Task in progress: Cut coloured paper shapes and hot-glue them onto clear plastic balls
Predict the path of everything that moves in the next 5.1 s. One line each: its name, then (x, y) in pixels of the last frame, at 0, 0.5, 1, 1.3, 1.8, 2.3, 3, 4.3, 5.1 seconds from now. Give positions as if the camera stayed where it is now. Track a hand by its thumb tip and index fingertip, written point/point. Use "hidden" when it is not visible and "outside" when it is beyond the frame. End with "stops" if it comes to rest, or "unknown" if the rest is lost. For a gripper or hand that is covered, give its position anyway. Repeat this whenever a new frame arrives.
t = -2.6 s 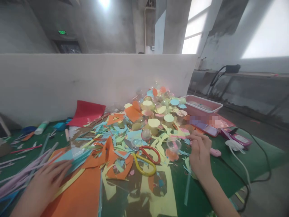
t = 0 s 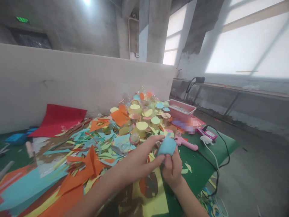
light blue paper piece: (167, 146) (163, 144) (155, 148) (152, 143) (154, 140) (154, 141) (155, 145) (136, 121) (140, 122)
left hand: (163, 156)/(166, 138) (161, 151)/(161, 132) (160, 142)/(155, 147) (156, 136)/(155, 136) (162, 143)/(160, 140) (160, 142)/(156, 139) (161, 142)/(158, 143) (133, 118)/(130, 132) (132, 116)/(130, 117)
right hand: (167, 154)/(159, 151) (164, 154)/(159, 160) (162, 149)/(163, 157) (160, 148)/(161, 151) (163, 144)/(164, 141) (164, 144)/(163, 142) (166, 143)/(164, 151) (134, 127)/(135, 132) (141, 127)/(141, 132)

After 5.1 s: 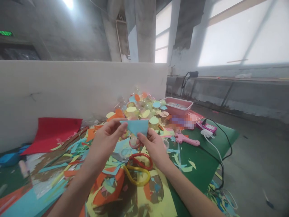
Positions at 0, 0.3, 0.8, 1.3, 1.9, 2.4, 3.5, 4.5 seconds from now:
light blue paper piece: (137, 127) (139, 125) (149, 125) (138, 121) (128, 127) (130, 131) (140, 130) (136, 131)
left hand: (127, 122)/(126, 122) (131, 131)/(127, 138) (144, 134)/(140, 140) (128, 125)/(126, 131) (125, 123)/(123, 127) (131, 127)/(129, 129) (142, 134)/(141, 139) (135, 130)/(135, 137)
right hand: (138, 132)/(140, 137) (143, 129)/(144, 132) (144, 128)/(137, 134) (149, 124)/(142, 132) (144, 135)/(140, 126) (138, 141)/(130, 139) (141, 133)/(140, 133) (139, 134)/(139, 138)

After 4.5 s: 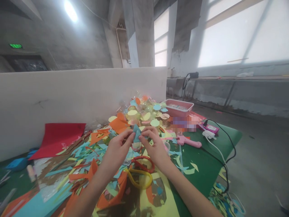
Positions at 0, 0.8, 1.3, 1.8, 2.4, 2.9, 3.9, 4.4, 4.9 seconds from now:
light blue paper piece: (137, 133) (141, 133) (141, 132) (143, 132) (147, 141) (147, 141) (148, 139) (148, 139) (143, 133)
left hand: (136, 133)/(136, 139) (142, 138)/(143, 138) (143, 138)/(141, 133) (142, 137)/(140, 145) (144, 140)/(143, 144) (144, 140)/(144, 142) (147, 141)/(143, 144) (145, 140)/(140, 139) (141, 136)/(140, 137)
right hand: (140, 137)/(140, 140) (144, 132)/(142, 135) (145, 132)/(145, 136) (146, 132)/(147, 136) (145, 130)/(145, 134) (146, 130)/(147, 133) (148, 129)/(148, 133) (148, 129)/(148, 133) (138, 138)/(139, 136)

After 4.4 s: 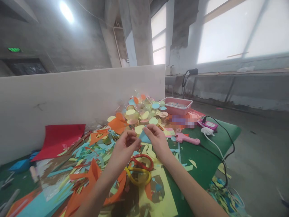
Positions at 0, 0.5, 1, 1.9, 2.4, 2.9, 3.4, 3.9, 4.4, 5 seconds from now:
light blue paper piece: (144, 137) (140, 132) (137, 131) (127, 137) (121, 160) (125, 160) (113, 137) (103, 126) (81, 114) (121, 119)
red and yellow handled scissors: (131, 165) (131, 165) (131, 165) (131, 165) (131, 165) (131, 165) (130, 168) (131, 172) (134, 154) (136, 145)
left hand: (142, 138)/(137, 138) (137, 135)/(138, 136) (134, 135)/(134, 135) (129, 136)/(130, 135) unknown
right hand: (144, 128)/(145, 131) (135, 137)/(136, 135) (137, 136)/(137, 142) (130, 145)/(129, 135) (123, 165)/(120, 160) (130, 159)/(123, 156) (139, 170)/(138, 164) (145, 173)/(139, 169) (125, 172)/(132, 158) (129, 156)/(136, 149)

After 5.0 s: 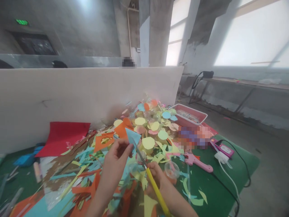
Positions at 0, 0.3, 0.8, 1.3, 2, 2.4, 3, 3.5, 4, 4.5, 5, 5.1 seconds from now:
light blue paper piece: (133, 137) (133, 137) (133, 139) (134, 140) (140, 150) (142, 159) (134, 171) (133, 176) (129, 183) hidden hidden hidden
red and yellow handled scissors: (148, 171) (150, 172) (150, 173) (152, 176) (154, 182) (158, 188) (151, 200) (147, 202) (144, 204) (143, 201) (139, 196) (139, 193)
left hand: (133, 144)/(129, 146) (134, 144)/(130, 149) (134, 145)/(130, 150) (135, 147)/(132, 154) (142, 157)/(137, 165) (142, 167)/(138, 168) (136, 177)/(130, 180) (136, 182)/(131, 187) (131, 189)/(128, 197) (116, 192)/(112, 201) (117, 165)/(116, 158) (121, 162)/(122, 154)
right hand: (141, 190)/(146, 174) (143, 187)/(147, 174) (142, 187)/(148, 176) (143, 190)/(152, 179) (150, 193)/(149, 187) (156, 202)/(154, 194) outside/(152, 207) unknown

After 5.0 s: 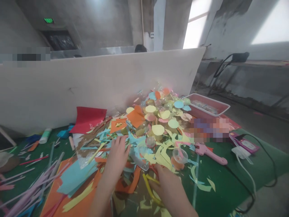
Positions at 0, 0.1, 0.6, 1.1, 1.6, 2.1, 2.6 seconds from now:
light blue paper piece: hidden hidden hidden (153, 195) outside outside outside
left hand: (129, 144)/(128, 139) (132, 142)/(132, 137) (125, 140)/(127, 135) (148, 194)/(151, 187) outside/(145, 200) outside/(148, 212) outside/(164, 216)
right hand: (154, 181)/(154, 174) (155, 179)/(152, 171) (155, 179)/(152, 168) (157, 186)/(154, 187) (162, 216)/outside outside (173, 215)/(172, 216)

